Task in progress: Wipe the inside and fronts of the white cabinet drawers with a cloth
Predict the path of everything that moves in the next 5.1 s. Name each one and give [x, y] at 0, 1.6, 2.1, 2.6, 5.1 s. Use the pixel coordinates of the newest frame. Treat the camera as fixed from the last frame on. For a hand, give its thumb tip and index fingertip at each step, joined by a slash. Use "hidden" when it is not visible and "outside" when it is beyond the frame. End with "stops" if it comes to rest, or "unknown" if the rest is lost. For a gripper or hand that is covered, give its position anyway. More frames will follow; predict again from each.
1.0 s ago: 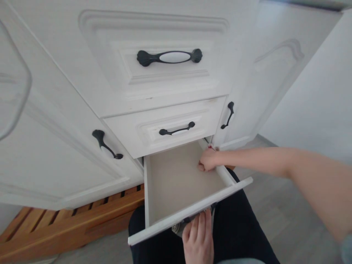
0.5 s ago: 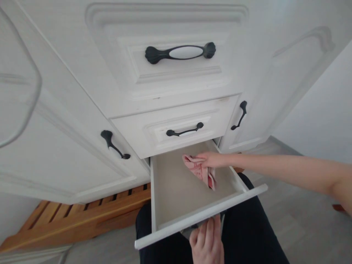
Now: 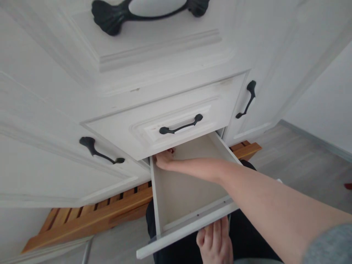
pink patterned cloth: [168, 153] [177, 198] [173, 149] [182, 185] [152, 239]
left hand: [222, 233]/[224, 220] [220, 234]/[226, 219] [222, 232]/[224, 218] [224, 233]/[226, 219] [223, 236]/[229, 228]
right hand: [159, 160]/[156, 158] [182, 201]/[176, 200] [171, 150]/[171, 146] [190, 184]/[185, 187] [175, 224]/[157, 235]

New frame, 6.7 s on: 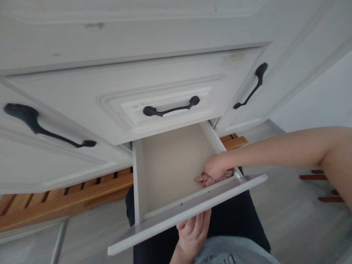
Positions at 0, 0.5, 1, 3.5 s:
pink patterned cloth: [211, 178] [283, 163] hidden [160, 182]
white drawer with black handle: [180, 182] [189, 177] [187, 176] hidden
right hand: [210, 186]/[209, 184] [252, 151]/[264, 155] unknown

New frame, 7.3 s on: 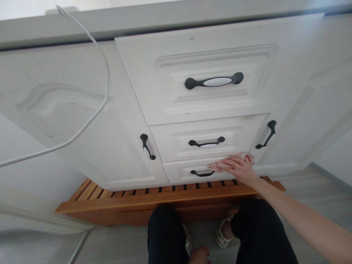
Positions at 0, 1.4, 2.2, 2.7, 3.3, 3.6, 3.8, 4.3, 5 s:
pink patterned cloth: [230, 162] [237, 162] [225, 170] [215, 189] [186, 172] [187, 173] [189, 173] [192, 181] [179, 178]
right hand: [232, 167]/[220, 167] [238, 165]/[230, 161] [227, 173]/[221, 167] [222, 189]/[214, 186] [183, 179]/[173, 174] [179, 182]/[176, 180] [180, 184]/[177, 182] [192, 187]/[183, 186] [173, 190]/[164, 187]

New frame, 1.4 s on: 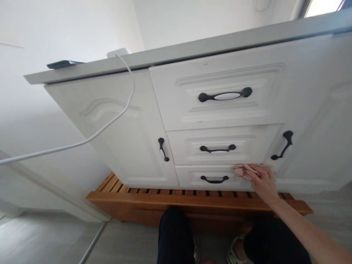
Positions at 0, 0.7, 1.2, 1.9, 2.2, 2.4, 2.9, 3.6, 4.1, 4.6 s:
pink patterned cloth: [250, 171] [237, 178] [226, 196] [197, 176] [198, 177] [200, 178] [202, 186] [190, 181] [233, 186] [257, 183]
right hand: [252, 174]/[243, 169] [239, 182]/[233, 175] [233, 197]/[225, 193] [193, 183]/[185, 177] [190, 185]/[187, 183] [190, 187]/[188, 185] [202, 192]/[193, 190] [183, 192]/[175, 188] [233, 193]/[223, 193] [260, 184]/[246, 182]

